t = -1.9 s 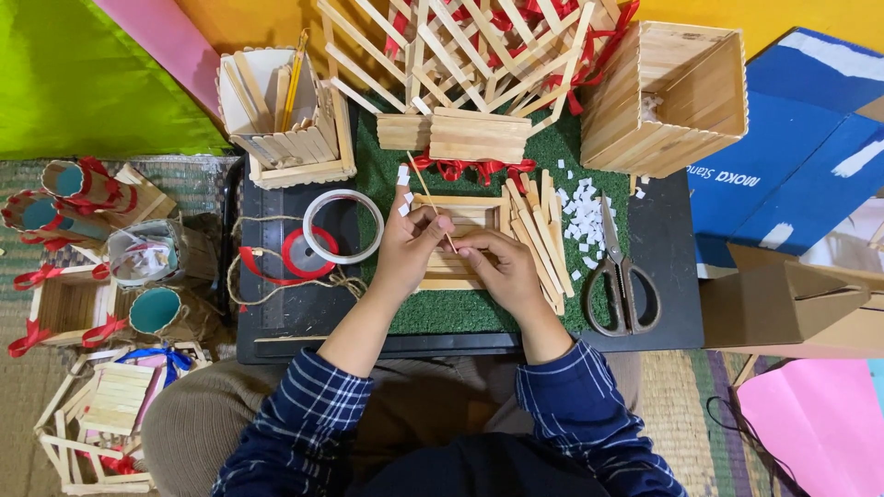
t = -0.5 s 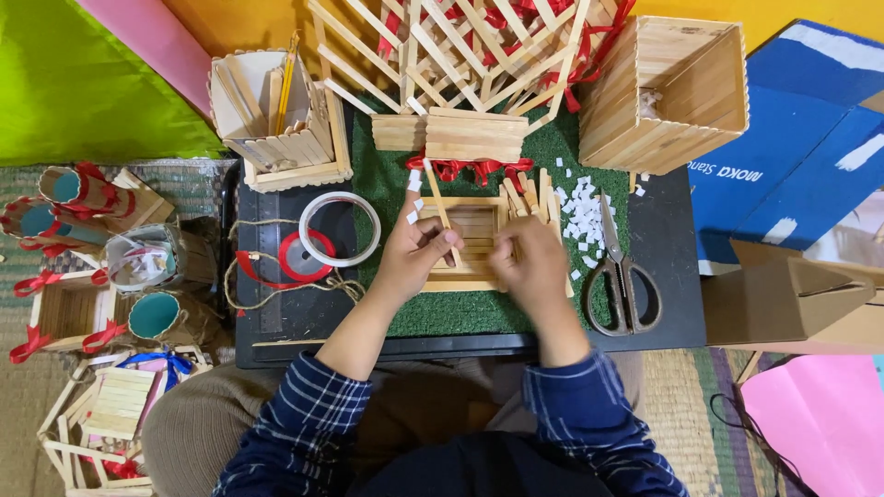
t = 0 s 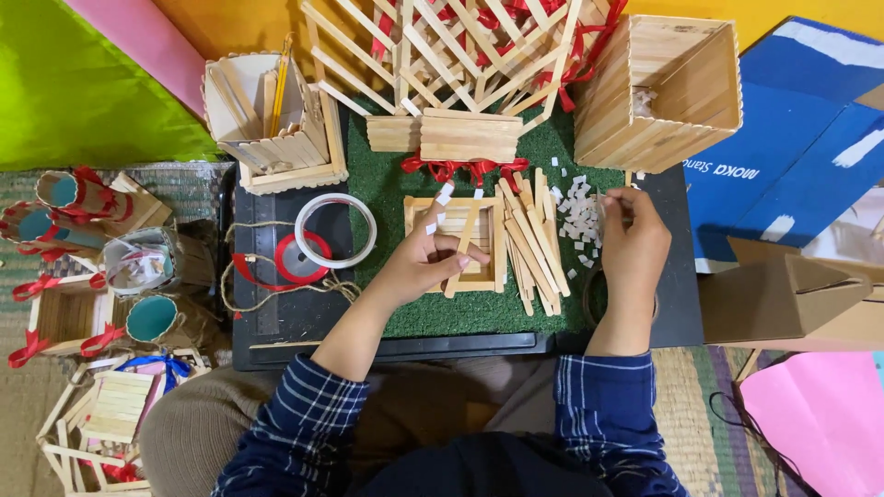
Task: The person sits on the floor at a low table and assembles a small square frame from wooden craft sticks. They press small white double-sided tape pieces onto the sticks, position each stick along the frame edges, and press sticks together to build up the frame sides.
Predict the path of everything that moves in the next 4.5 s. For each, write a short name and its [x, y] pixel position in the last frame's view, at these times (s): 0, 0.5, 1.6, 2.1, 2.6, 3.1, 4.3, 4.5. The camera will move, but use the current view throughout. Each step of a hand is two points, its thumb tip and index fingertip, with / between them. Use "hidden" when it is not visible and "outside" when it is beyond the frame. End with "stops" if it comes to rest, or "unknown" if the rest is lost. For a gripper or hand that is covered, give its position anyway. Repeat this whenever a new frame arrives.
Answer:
wooden craft stick: [461, 248] [478, 251] [486, 251] [419, 262] [424, 271] stops
left hand: [466, 259]/[449, 186] [463, 279]/[455, 192] [468, 276]/[461, 195] [453, 247]/[420, 181] [446, 247]/[423, 188] stops
right hand: [611, 202]/[610, 196] [518, 228]/[512, 201] [512, 229]/[506, 223] [475, 241]/[476, 229] [468, 241]/[465, 235] [465, 245]/[462, 243] stops

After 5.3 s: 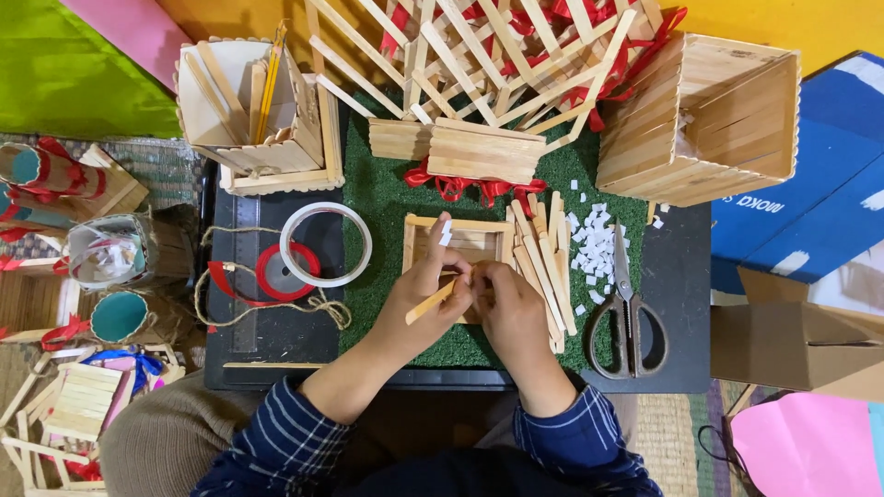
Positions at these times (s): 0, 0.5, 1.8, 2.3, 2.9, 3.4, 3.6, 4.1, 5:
wooden craft stick: [435, 298] [434, 295] [432, 291] [441, 302] [429, 277] [446, 293] [441, 268] [479, 274] [430, 260]
left hand: [461, 281]/[442, 212] [458, 278]/[439, 208] [457, 273]/[436, 209] [467, 281]/[457, 218] [465, 282]/[419, 200] [477, 301]/[467, 216] [474, 300]/[454, 212] [476, 302]/[446, 206] [408, 241]/[378, 175]
right hand: [478, 278]/[476, 274] [476, 278]/[475, 271] [474, 273]/[474, 268] [478, 277]/[481, 277] [630, 249]/[622, 255] [506, 289]/[502, 284] [487, 297]/[479, 291] [484, 287]/[490, 273] [435, 261]/[444, 231]

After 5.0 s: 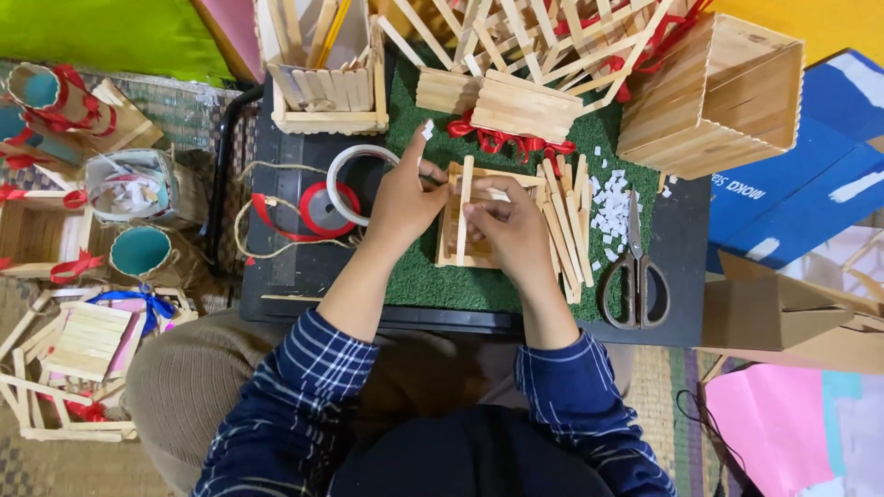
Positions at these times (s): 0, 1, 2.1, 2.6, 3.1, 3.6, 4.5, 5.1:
wooden craft stick: [464, 210] [470, 219] [482, 238] [486, 260] stops
left hand: [447, 189]/[421, 127] [467, 195]/[480, 151] [469, 252]/[499, 189] [451, 263]/[480, 204] [450, 265]/[476, 203] [448, 265]/[477, 204] [462, 204]/[472, 146] [458, 214]/[479, 155]
right hand: [468, 211]/[477, 184] [485, 262]/[480, 256] [490, 264]/[484, 264] [546, 254]/[540, 245] [526, 276]/[525, 266] [530, 271]/[528, 267] [595, 245]/[599, 237] [621, 241]/[616, 236]

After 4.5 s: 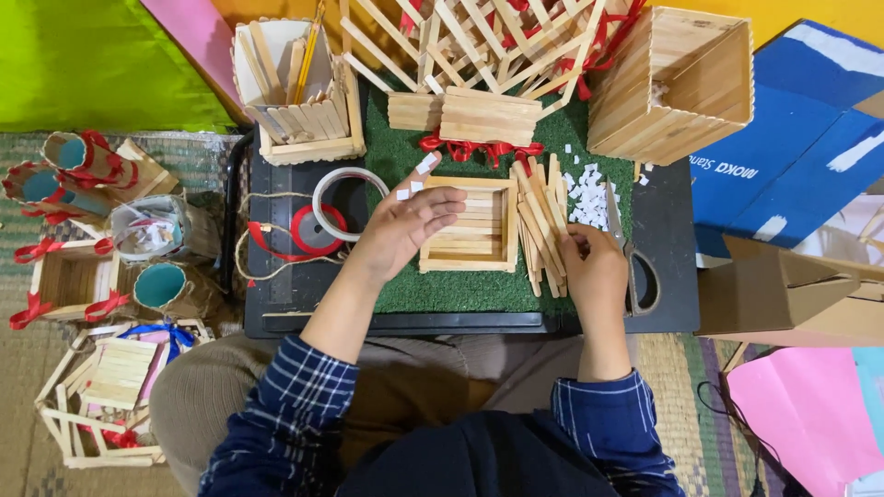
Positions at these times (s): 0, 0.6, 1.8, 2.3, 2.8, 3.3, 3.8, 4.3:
wooden craft stick: hidden [580, 216] [451, 232] [460, 237] [424, 213] [424, 226] [430, 235] [428, 249]
small white double-sided tape piece: [430, 160] [438, 170] [475, 195] [474, 198] [475, 206] [475, 214] [475, 210] hidden
left hand: [431, 208]/[437, 157] [432, 220]/[447, 165] [462, 226]/[479, 180] [461, 236]/[477, 178] [419, 196]/[403, 146] [435, 218]/[394, 163] [439, 226]/[401, 170] [445, 237]/[415, 178]
right hand: [567, 238]/[572, 230] [593, 232]/[588, 228] [487, 200]/[481, 195] [479, 214]/[480, 213] [487, 212]/[499, 175] [484, 216]/[482, 222] [479, 210]/[481, 215] [471, 215]/[476, 220]

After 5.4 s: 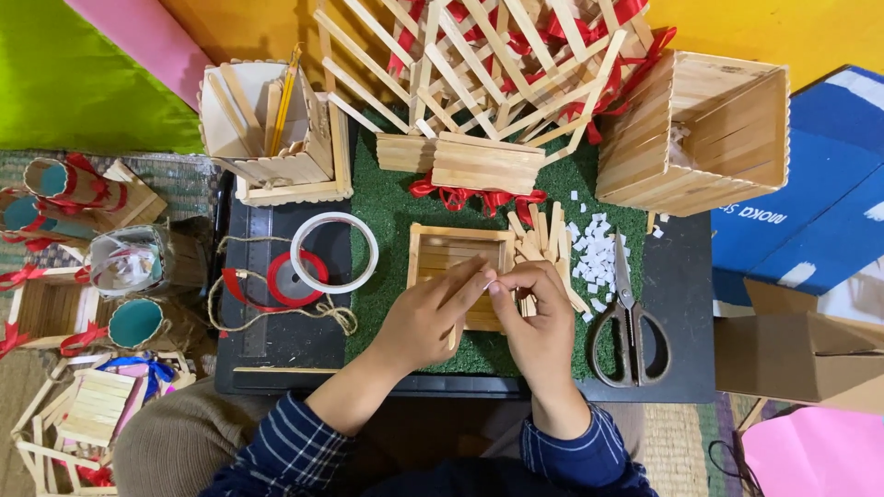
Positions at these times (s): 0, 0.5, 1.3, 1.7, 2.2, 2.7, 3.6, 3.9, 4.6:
wooden craft stick: [454, 331] [449, 327] [446, 321] [435, 316] [441, 306] [459, 327] [413, 280] [419, 290] [426, 301]
small white double-sided tape piece: hidden hidden hidden hidden hidden hidden [356, 295] [365, 304] [379, 326]
left hand: [456, 299]/[498, 270] [459, 297]/[497, 272] [453, 296]/[483, 277] [447, 303]/[486, 279] [448, 313]/[486, 286] [459, 320]/[502, 279] [439, 274]/[394, 214] [451, 284]/[413, 221] [455, 289]/[423, 230]
right hand: [493, 284]/[495, 284] [501, 280]/[503, 279] [488, 266]/[480, 275] [485, 270]/[473, 277] [492, 280]/[487, 299] [461, 323]/[457, 335] [508, 273]/[512, 250] [491, 283]/[490, 289] [487, 280]/[487, 283]

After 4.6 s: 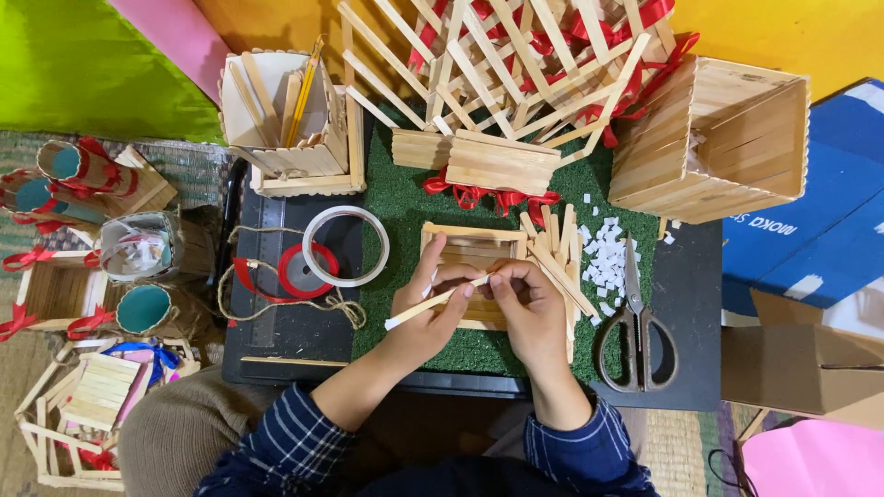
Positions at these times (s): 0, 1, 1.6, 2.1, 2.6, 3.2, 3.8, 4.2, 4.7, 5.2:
wooden craft stick: [437, 300] [416, 263] [414, 270] [427, 250] [433, 250] [437, 250] [439, 251] [437, 242] [488, 263] [521, 268]
small white double-sided tape piece: [389, 323] [368, 264] [362, 263] hidden hidden hidden hidden [415, 209] [503, 230] [584, 272]
left hand: [467, 289]/[437, 228] [448, 262]/[423, 206] [444, 264]/[419, 212] [455, 277]/[419, 216] [456, 276]/[432, 219] [459, 277]/[437, 225] [458, 276]/[438, 225] [451, 271]/[438, 218] [477, 295]/[441, 220] [459, 303]/[446, 216]
right hand: [498, 281]/[498, 283] [483, 270]/[489, 260] [471, 282]/[465, 270] [473, 282]/[465, 278] [471, 287]/[465, 284] [469, 286]/[465, 284] [473, 282]/[470, 282] [571, 264]/[565, 261] [620, 272]/[629, 250] [568, 275]/[601, 254]

